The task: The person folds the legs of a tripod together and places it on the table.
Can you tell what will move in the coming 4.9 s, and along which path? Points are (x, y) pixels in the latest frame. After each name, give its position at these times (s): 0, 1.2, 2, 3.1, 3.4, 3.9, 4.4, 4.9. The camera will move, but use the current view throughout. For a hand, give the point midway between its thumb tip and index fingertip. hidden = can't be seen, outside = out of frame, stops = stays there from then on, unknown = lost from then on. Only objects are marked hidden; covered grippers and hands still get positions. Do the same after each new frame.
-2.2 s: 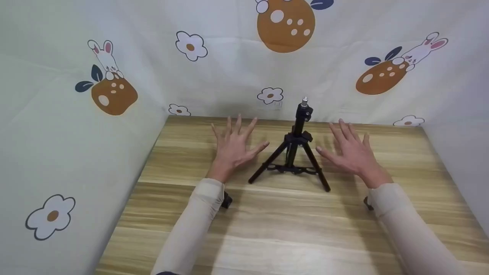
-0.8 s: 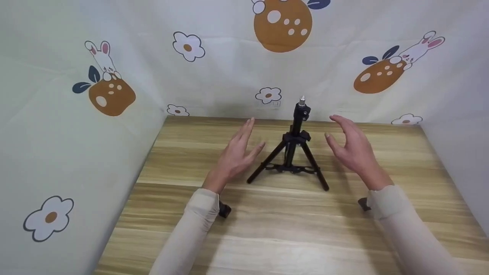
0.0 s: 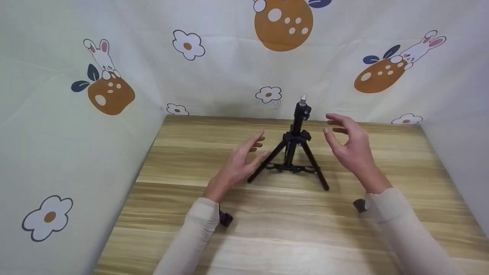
left hand: (262, 144) (268, 161) (268, 160) stops
right hand: (322, 125) (310, 119) (303, 114) (303, 116) stops

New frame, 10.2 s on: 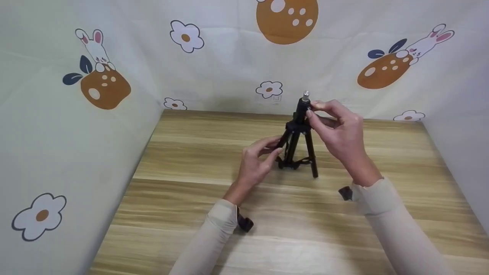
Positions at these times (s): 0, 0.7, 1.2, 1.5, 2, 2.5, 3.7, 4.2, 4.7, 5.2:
right hand: (307, 114) (308, 113) (308, 113) (308, 113) (308, 113) (308, 112) (309, 113) (310, 112) (309, 140) (305, 143)

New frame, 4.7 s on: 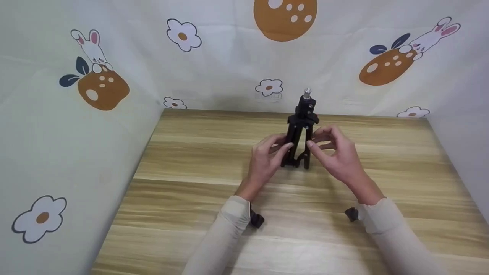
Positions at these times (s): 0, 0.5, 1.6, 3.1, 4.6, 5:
right hand: (309, 139) (305, 142) (303, 143) (299, 145) (308, 140) (301, 138)

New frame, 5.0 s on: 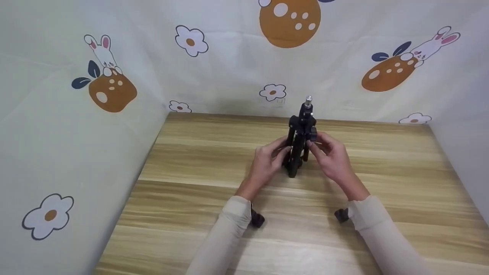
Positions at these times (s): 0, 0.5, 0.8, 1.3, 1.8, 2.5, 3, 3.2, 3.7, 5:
left hand: (289, 145) (288, 145) (285, 149) (295, 156) (295, 156) (294, 157) (294, 157) (294, 157) (294, 158) (288, 129)
right hand: (304, 142) (304, 142) (304, 143) (303, 143) (303, 143) (302, 144) (301, 144) (300, 145) (300, 145) (298, 158)

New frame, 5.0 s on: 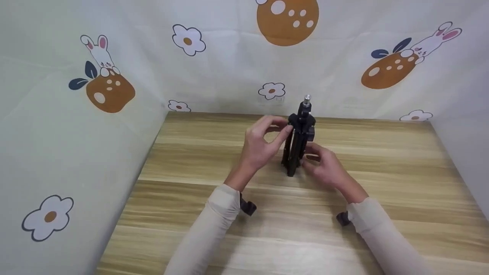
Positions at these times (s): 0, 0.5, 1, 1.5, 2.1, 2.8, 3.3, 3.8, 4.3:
black mini tripod: (298, 138) (297, 138) (296, 138) (295, 136) (287, 137) (281, 144) (280, 149) (280, 152) (281, 154)
left hand: (287, 128) (303, 111) (299, 110) (284, 109) (261, 115) (240, 132) (237, 141) (235, 149) (235, 153)
right hand: (297, 157) (292, 165) (294, 165) (302, 163) (312, 159) (318, 155) stops

